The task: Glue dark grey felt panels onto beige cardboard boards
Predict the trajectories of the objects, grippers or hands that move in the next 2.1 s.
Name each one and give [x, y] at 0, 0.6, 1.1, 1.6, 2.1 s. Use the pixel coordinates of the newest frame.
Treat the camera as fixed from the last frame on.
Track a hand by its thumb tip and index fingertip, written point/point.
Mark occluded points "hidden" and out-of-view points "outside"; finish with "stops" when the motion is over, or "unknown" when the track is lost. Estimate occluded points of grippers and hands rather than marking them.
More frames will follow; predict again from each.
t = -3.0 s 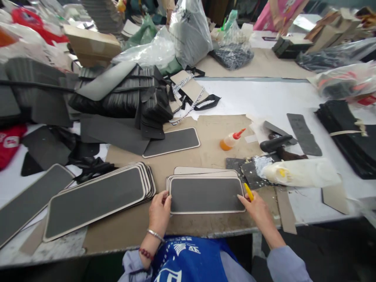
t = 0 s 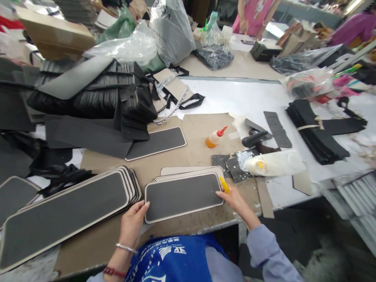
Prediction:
yellow-handled glue brush: [224, 186] [231, 186] [131, 181] [123, 182] [134, 178]
beige board faced with dark grey felt: [183, 197] [178, 198] [38, 230] [45, 223] [55, 218]
left hand: [150, 203]/[148, 200] [133, 206]/[133, 202] outside outside outside
right hand: [218, 192]/[221, 193] [217, 191]/[221, 194] [121, 192]/[131, 192] [115, 192]/[123, 192] [126, 182]/[136, 186]

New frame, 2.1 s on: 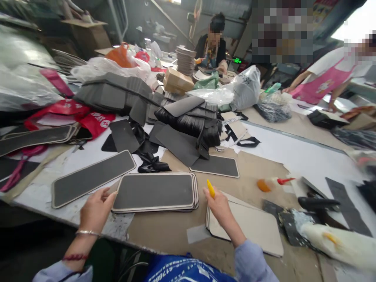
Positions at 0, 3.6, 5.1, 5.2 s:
yellow-handled glue brush: [211, 189] [373, 270] [256, 226] [253, 225]
beige board faced with dark grey felt: [154, 192] [171, 193] stops
beige cardboard board: [250, 225] [277, 239] [266, 235] [268, 234]
left hand: [116, 193]/[112, 190] [218, 224]/[215, 227] [214, 223]/[213, 224] [214, 223]/[213, 225]
right hand: [206, 189]/[207, 196] [370, 272]/[360, 263] [257, 223]/[249, 220] [254, 221]/[246, 218]

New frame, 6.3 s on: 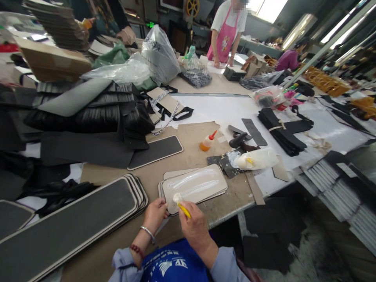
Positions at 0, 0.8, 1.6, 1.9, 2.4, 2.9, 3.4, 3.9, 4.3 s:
yellow-handled glue brush: [184, 209] [193, 209] [221, 187] [215, 189] [212, 194] [227, 202] [223, 207] [193, 202] [200, 183]
right hand: [182, 209]/[177, 203] [195, 207]/[192, 203] [220, 187]/[217, 181] [216, 187]/[212, 181] [212, 192]/[208, 185] [225, 201]/[221, 192] [219, 208]/[215, 199] [193, 200]/[187, 194] [198, 183]/[195, 180]

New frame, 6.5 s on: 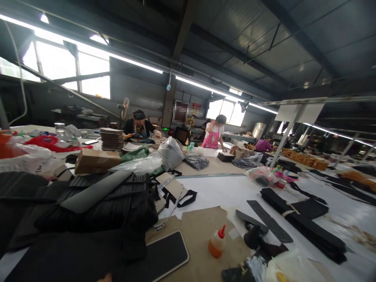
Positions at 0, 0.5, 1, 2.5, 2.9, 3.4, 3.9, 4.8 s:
dark grey felt panel: hidden hidden [127, 265] outside outside outside outside outside

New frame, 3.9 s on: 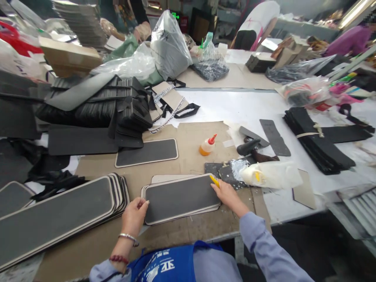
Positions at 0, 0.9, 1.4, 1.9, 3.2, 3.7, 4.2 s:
yellow-handled glue brush: [215, 181] [215, 181] [222, 188] [215, 188] [214, 187] [216, 189] [158, 181]
beige cardboard board: [183, 199] [183, 199] [181, 199] [173, 201] [176, 200] [178, 202] [89, 213]
dark grey felt panel: [183, 198] [182, 199] [182, 198] [174, 200] [176, 200] [179, 202] [93, 212]
left hand: [148, 202]/[145, 208] [149, 202]/[146, 208] [142, 211]/[143, 208] [138, 207]/[138, 210] [139, 206]/[137, 212] [136, 208]/[135, 213] outside/[9, 246]
right hand: [213, 185]/[215, 185] [213, 185]/[216, 185] [218, 191]/[219, 192] [209, 194]/[211, 196] [210, 194]/[211, 195] [209, 194]/[211, 195] [145, 190]/[156, 192]

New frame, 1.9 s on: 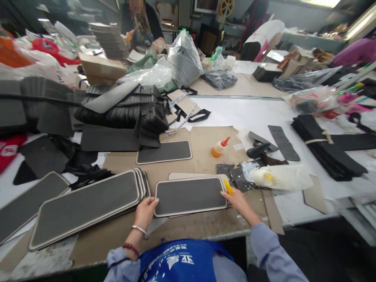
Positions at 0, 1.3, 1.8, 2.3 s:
yellow-handled glue brush: [229, 187] [227, 187] [230, 188] [182, 175]
beige cardboard board: [191, 196] [193, 196] [196, 197] [129, 197]
dark grey felt panel: [191, 196] [193, 195] [196, 197] [130, 196]
left hand: [161, 199]/[159, 202] [162, 198]/[159, 204] [160, 199]/[159, 203] [64, 216]/[69, 218]
right hand: [223, 192]/[225, 195] [223, 193]/[225, 194] [224, 192]/[225, 193] [171, 182]/[179, 185]

